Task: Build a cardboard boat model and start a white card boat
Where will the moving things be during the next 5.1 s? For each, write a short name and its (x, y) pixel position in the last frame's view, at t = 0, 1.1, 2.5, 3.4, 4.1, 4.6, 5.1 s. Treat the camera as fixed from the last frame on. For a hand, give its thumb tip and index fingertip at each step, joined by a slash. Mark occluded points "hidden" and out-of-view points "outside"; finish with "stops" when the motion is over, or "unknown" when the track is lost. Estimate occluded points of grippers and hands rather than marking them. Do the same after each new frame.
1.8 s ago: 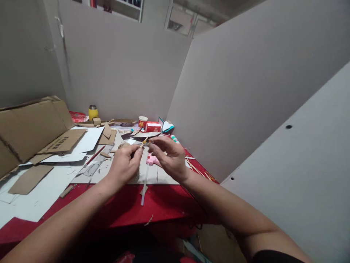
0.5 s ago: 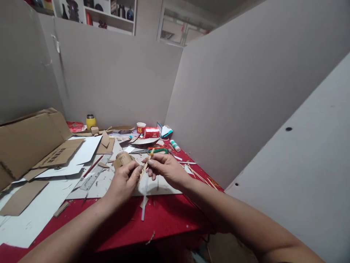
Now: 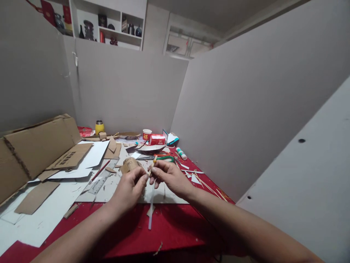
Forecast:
tied wooden skewers: (151, 167) (149, 170) (148, 171) (146, 172) (146, 174) (145, 177) (131, 165)
left hand: (149, 175)/(148, 184) (151, 171)/(152, 165) (151, 175)/(151, 179) (151, 175)/(150, 175) (153, 176)/(154, 175) (151, 174)/(154, 172) (135, 157)/(136, 162)
right hand: (150, 168)/(151, 173) (155, 177)/(157, 184) (156, 177)/(150, 168) (154, 180)/(148, 173) (152, 183)/(149, 186) (152, 184)/(149, 186) (162, 171)/(160, 176)

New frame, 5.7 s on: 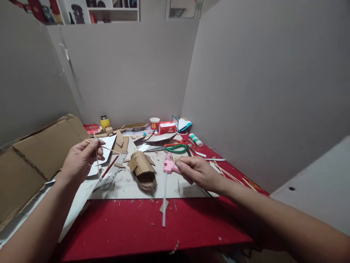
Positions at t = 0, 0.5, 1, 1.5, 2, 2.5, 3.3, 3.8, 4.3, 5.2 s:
tied wooden skewers: (98, 148) (100, 153) (102, 157) (104, 158) (101, 160) (102, 158) (100, 159) (93, 156) (95, 158) (89, 156)
cardboard boat model: (143, 171) (143, 171) (147, 159) (150, 150) (143, 153) (144, 157) (139, 159) (142, 157) stops
left hand: (102, 141)/(104, 144) (103, 146)/(104, 148) (107, 150)/(109, 154) (108, 152)/(110, 155) (106, 151)/(108, 155) (107, 152)/(109, 155) (105, 151)/(107, 154) (97, 150)/(99, 152) (99, 153)/(101, 154) (93, 149)/(95, 149)
right hand: (176, 163)/(188, 176) (158, 188)/(152, 180) unknown

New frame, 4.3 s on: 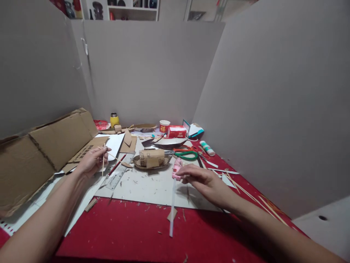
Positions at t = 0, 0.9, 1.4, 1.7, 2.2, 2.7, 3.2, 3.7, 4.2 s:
tied wooden skewers: (104, 154) (99, 151) (103, 153) (105, 157) (104, 156) (106, 158) (107, 163) (113, 165) (125, 179)
left hand: (109, 149)/(110, 150) (103, 144)/(105, 145) (106, 148)/(110, 148) (108, 150)/(110, 150) (108, 150)/(110, 150) (110, 150)/(113, 152) (115, 154)/(116, 155) (119, 160)/(122, 161) (129, 172)/(132, 176)
right hand: (187, 178)/(177, 176) (198, 158)/(192, 154) (206, 156)/(198, 153) (212, 154)/(204, 150) (211, 154)/(201, 147) (202, 156)/(197, 151) (209, 152)/(202, 148) (213, 148)/(210, 144) (208, 156)/(202, 150)

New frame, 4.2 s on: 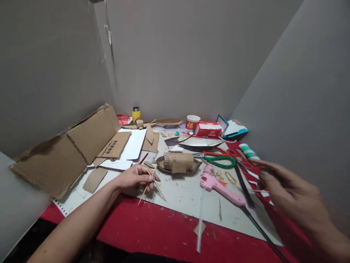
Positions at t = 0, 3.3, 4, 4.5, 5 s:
tied wooden skewers: (150, 183) (156, 193) stops
small rectangular cardboard piece: (95, 179) (137, 157) (157, 140) (170, 155) (171, 157)
green-handled scissors: (214, 159) (270, 144) (221, 189) (205, 188) (203, 189)
left hand: (155, 178)/(158, 181) (141, 162)/(134, 148) (157, 146)/(155, 139) (168, 160)/(165, 160) (168, 162)/(165, 163)
right hand: (260, 172)/(250, 162) (256, 148)/(260, 149) (223, 212)/(205, 181) (203, 208)/(193, 184) (200, 202)/(200, 196)

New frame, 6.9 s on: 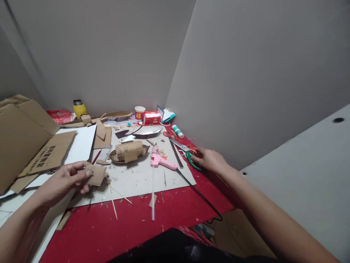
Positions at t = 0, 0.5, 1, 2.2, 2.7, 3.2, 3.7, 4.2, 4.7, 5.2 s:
small rectangular cardboard piece: (95, 175) (95, 174) (94, 174) (111, 177) (116, 180) (116, 181) (116, 180) (116, 180) (103, 169) (96, 164)
pink hot glue gun: (161, 160) (160, 161) (162, 160) (137, 179) (139, 186) (141, 188) (143, 189) (143, 192) (160, 180) (168, 163)
left hand: (95, 174)/(97, 175) (90, 175)/(94, 171) (93, 170)/(95, 166) (105, 176)/(104, 173) (111, 180)/(110, 176) (111, 182)/(111, 177) (111, 182)/(111, 177) (111, 182)/(111, 176) (95, 171)/(94, 165) (88, 169)/(87, 160)
right hand: (192, 156)/(196, 155) (171, 169)/(170, 168) (173, 165)/(173, 166) (138, 196)/(129, 186) (138, 201)/(142, 199) (139, 201)/(146, 201) (140, 201)/(145, 201) (140, 203)/(146, 202) (160, 183)/(165, 186) (172, 165)/(174, 162)

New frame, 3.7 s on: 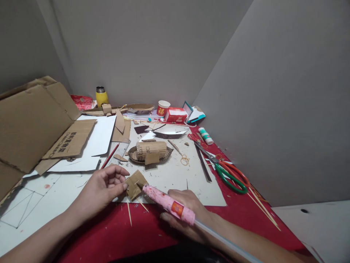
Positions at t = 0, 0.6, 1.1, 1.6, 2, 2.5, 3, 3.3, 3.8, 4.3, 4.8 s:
tied wooden skewers: (129, 208) (129, 208) (129, 208) (129, 208) (121, 203) (124, 191) (149, 198) (141, 182) (136, 166) (141, 169) (137, 188)
small rectangular cardboard piece: (136, 184) (136, 184) (123, 169) (116, 162) (110, 155) (108, 158) (119, 174) (122, 177) (121, 170) (106, 175) (116, 169)
pink hot glue gun: (169, 205) (168, 207) (190, 195) (194, 171) (198, 178) (198, 178) (198, 178) (198, 178) (198, 178) hidden hidden
left hand: (130, 185)/(130, 178) (131, 186)/(130, 177) (114, 171)/(113, 162) (108, 167)/(106, 155) (103, 163)/(100, 151) (101, 164)/(99, 151) (110, 172)/(113, 157) (115, 175)/(117, 161) (116, 172)/(117, 166) (99, 189)/(102, 183) (108, 178)/(109, 160)
right hand: (161, 214)/(166, 214) (161, 216)/(168, 216) (187, 198)/(193, 203) (200, 175)/(202, 171) (130, 201)/(138, 197) (136, 189)/(135, 191) (153, 181)/(156, 172) (147, 167)/(151, 162) (143, 155)/(148, 153) (149, 155)/(155, 152) (149, 165)/(155, 162)

